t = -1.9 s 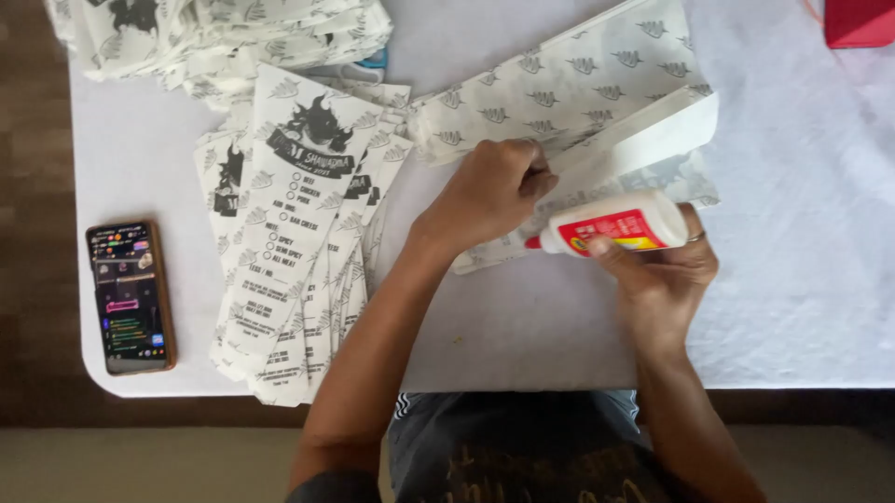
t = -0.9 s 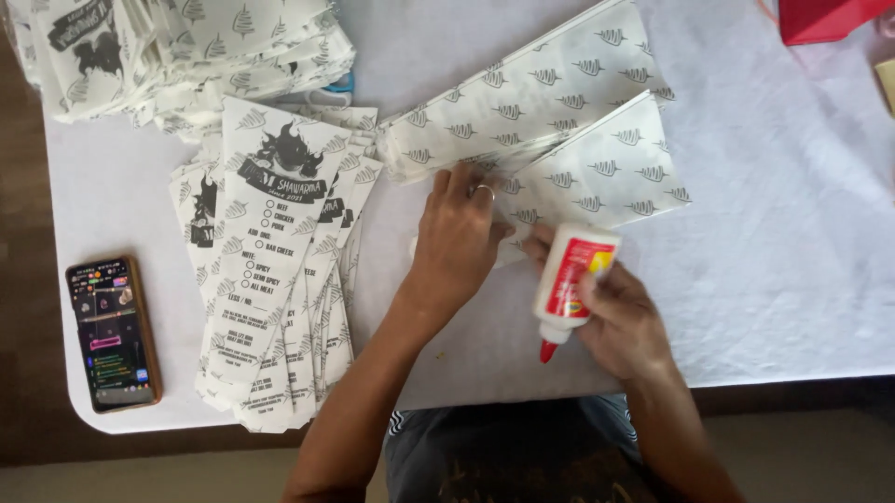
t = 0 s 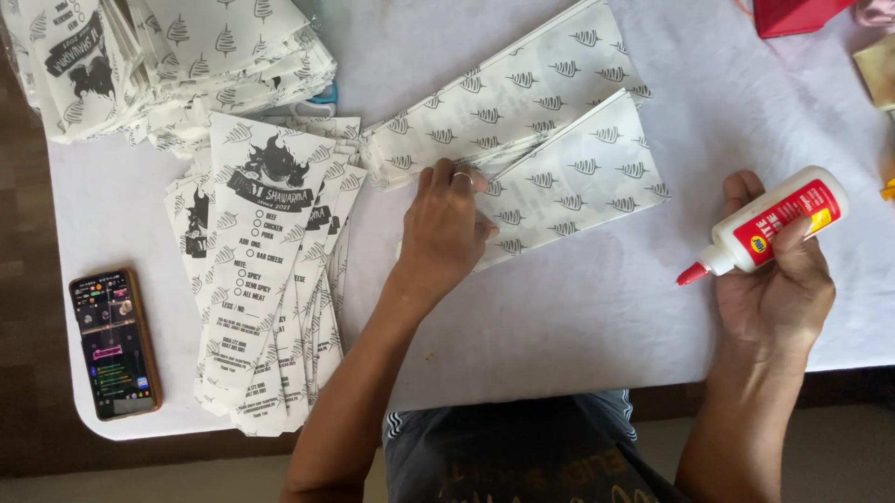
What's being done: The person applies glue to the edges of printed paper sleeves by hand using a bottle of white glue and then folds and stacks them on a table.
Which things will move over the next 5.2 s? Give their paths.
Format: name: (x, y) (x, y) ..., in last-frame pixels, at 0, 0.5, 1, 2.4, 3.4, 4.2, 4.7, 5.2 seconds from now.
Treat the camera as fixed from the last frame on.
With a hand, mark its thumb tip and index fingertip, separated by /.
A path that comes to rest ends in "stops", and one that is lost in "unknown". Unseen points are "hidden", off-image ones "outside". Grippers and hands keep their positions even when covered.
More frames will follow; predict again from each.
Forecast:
printed paper sleeve: (543, 190) (543, 193) (542, 183) (542, 194) (556, 202) (545, 227) (148, 251) (223, 255)
printed paper sleeve: hidden hidden hidden hidden hidden (642, 210) (642, 210) (550, 213)
left hand: (487, 230)/(478, 190) (481, 228)/(480, 197) (473, 203)/(487, 189) (473, 210)/(462, 223) (557, 211)/(535, 175) (548, 215)/(519, 205) (137, 207)/(152, 243) (528, 267)/(514, 245)

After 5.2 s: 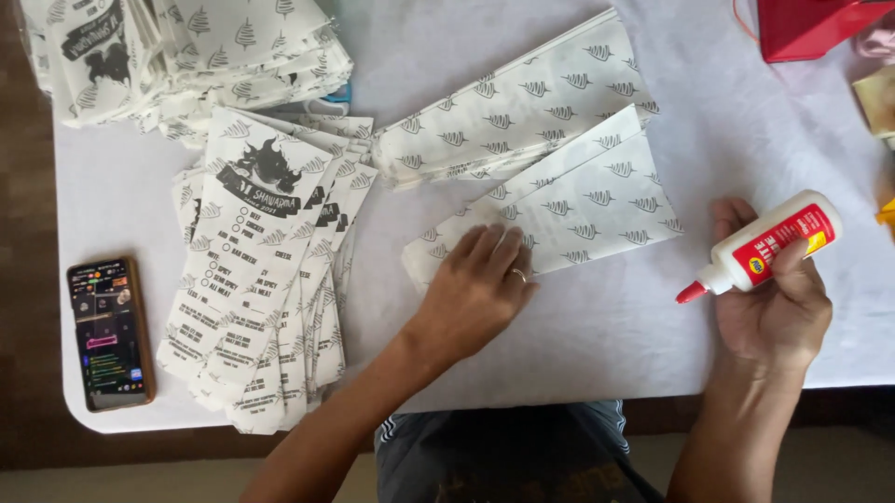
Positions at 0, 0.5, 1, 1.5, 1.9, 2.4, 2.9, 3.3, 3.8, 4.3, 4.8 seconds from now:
white glue bottle: (768, 247) (838, 266) (777, 275) (741, 268) (639, 262) (806, 243) (715, 243) (562, 270) (628, 269) (740, 260) (758, 260)
left hand: (536, 272)/(522, 250) (500, 257)/(521, 245) (505, 270)/(516, 256) (486, 265)/(510, 260) (507, 255)/(508, 251) (500, 243)/(504, 243) (499, 243)/(505, 239) (503, 225)/(496, 219) (513, 288)/(518, 272) (525, 241)/(508, 217) (499, 235)/(485, 226)
right hand: (801, 242)/(772, 202) (868, 270)/(840, 244) (760, 280)/(773, 273) (730, 282)/(751, 258) (618, 281)/(659, 252) (786, 238)/(803, 253) (693, 247)/(720, 243) (542, 295)/(572, 264) (629, 282)/(642, 243) (766, 259)/(752, 220) (786, 263)/(776, 214)

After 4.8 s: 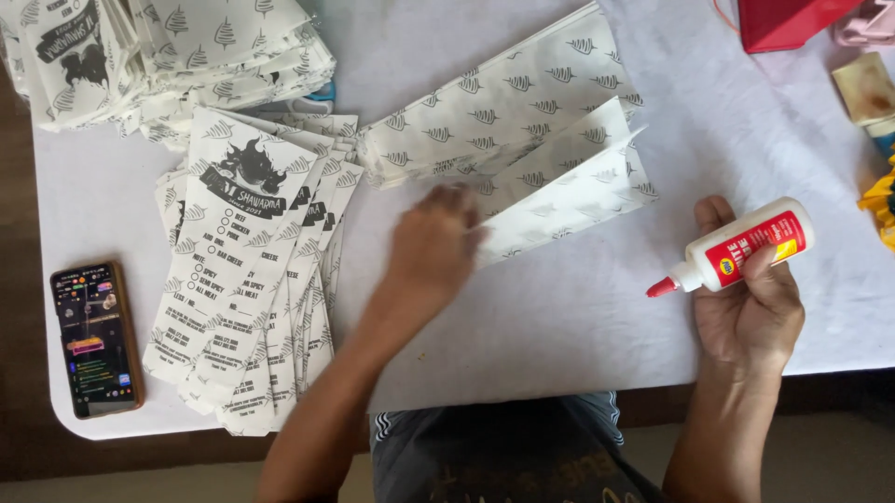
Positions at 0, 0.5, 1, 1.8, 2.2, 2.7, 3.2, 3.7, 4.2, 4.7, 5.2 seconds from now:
white glue bottle: (740, 247) (736, 251) (734, 248) (617, 239) (659, 222) (765, 202) (563, 238) (567, 251) (705, 225) (730, 227) (727, 234)
printed paper sleeve: (524, 217) (219, 274) stops
printed paper sleeve: (531, 170) (531, 170) (531, 195) (531, 191) (527, 193) (526, 194) (517, 196) (522, 204) (530, 199) (530, 198) (73, 255)
left hand: (485, 229)/(471, 221) (278, 290)/(241, 278) (472, 248)/(477, 244) (469, 227)/(469, 229) (465, 226)/(469, 228) (466, 223)/(464, 229) (462, 213)/(470, 220) (474, 224)/(477, 226) (479, 239)/(467, 184) (478, 223)/(467, 202) (52, 320)/(77, 320)
right hand: (767, 249)/(757, 202) (764, 251)/(749, 203) (761, 253)/(742, 208) (603, 254)/(639, 233) (639, 226)/(677, 227) (743, 198)/(780, 207) (548, 250)/(575, 227) (570, 268)/(588, 237) (729, 224)/(711, 188) (754, 225)/(738, 186) (754, 233)/(732, 196)

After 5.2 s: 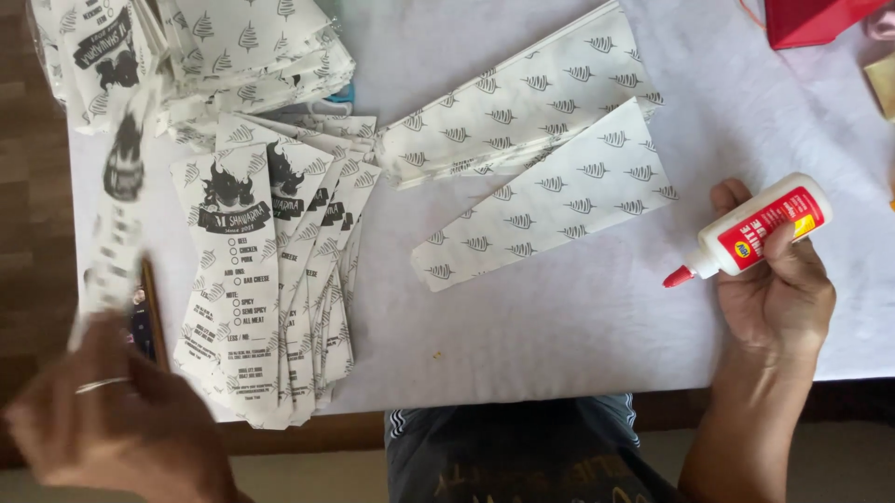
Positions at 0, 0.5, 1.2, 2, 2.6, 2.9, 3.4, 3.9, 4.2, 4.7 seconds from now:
white glue bottle: (755, 229) (779, 226) (815, 237) (782, 238) (773, 234) (764, 232) (610, 231) (820, 194) (784, 184) (569, 241)
printed paper sleeve: (116, 245) (208, 289) stops
left hand: (97, 307)/(119, 307) (485, 264)/(468, 261) (474, 258)/(499, 238) (470, 253)/(492, 251) (509, 256)/(484, 260) (497, 240)/(481, 261) (484, 225)/(488, 228) (486, 228)/(484, 234) (486, 228)/(484, 232) (487, 212)/(488, 214)
right hand: (784, 228)/(761, 190) (818, 226)/(786, 188) (822, 231)/(808, 251) (788, 245)/(796, 237) (777, 242)/(783, 236) (764, 243)/(779, 229) (581, 253)/(627, 229) (796, 193)/(851, 205) (763, 188)/(812, 197) (553, 269)/(588, 245)

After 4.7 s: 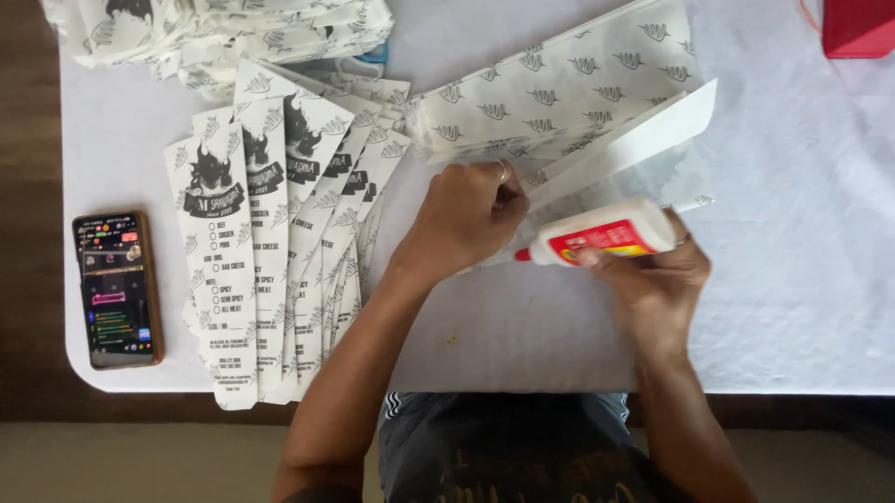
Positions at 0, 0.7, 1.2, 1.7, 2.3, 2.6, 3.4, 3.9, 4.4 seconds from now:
white glue bottle: (598, 236) (595, 277) (728, 255) (784, 235) (805, 254) stops
printed paper sleeve: (587, 184) (591, 188) (581, 191) (559, 188) (260, 258) (265, 263) stops
printed paper sleeve: hidden hidden hidden hidden (561, 85) (561, 85) (561, 81) (562, 88) (588, 114)
left hand: (516, 197)/(516, 199) (522, 260)/(526, 256) (504, 230)/(509, 184) (421, 208)/(443, 213) (240, 358)/(244, 316) (356, 308)/(332, 266) (532, 148)/(526, 112) (537, 156)/(521, 72) (563, 174)/(561, 137)
right hand: (578, 263)/(618, 242) (594, 279)/(590, 224) (749, 257)/(732, 212) (803, 238)/(805, 192) (830, 258)/(824, 220) (827, 256)/(826, 215) stops

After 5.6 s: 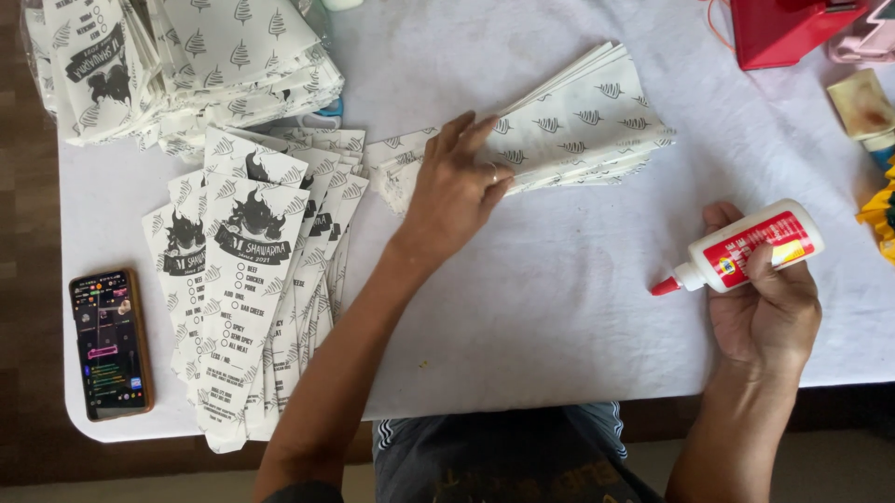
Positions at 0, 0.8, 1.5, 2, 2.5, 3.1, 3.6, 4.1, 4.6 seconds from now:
white glue bottle: (745, 249) (676, 265) (798, 241) (651, 258) (531, 289) (580, 306) (689, 287) (782, 253) (770, 255)
printed paper sleeve: (531, 142) (550, 236) (554, 232) (550, 232) (541, 227) (551, 234) (558, 236) (555, 247) (195, 276)
left hand: (509, 179)/(512, 174) (511, 259)/(508, 265) (505, 252)/(503, 262) (501, 243)/(501, 249) (497, 238)/(499, 240) (510, 309)/(525, 293) (525, 267)/(508, 256) (519, 275)/(502, 255) (193, 355)/(206, 288)
right hand: (761, 248)/(762, 210) (664, 279)/(703, 275) (783, 240)/(831, 244) (644, 266)/(674, 261) (525, 308)/(551, 282) (601, 304)/(574, 262) (721, 284)/(695, 231) (815, 253)/(792, 214) (805, 252)/(786, 218)

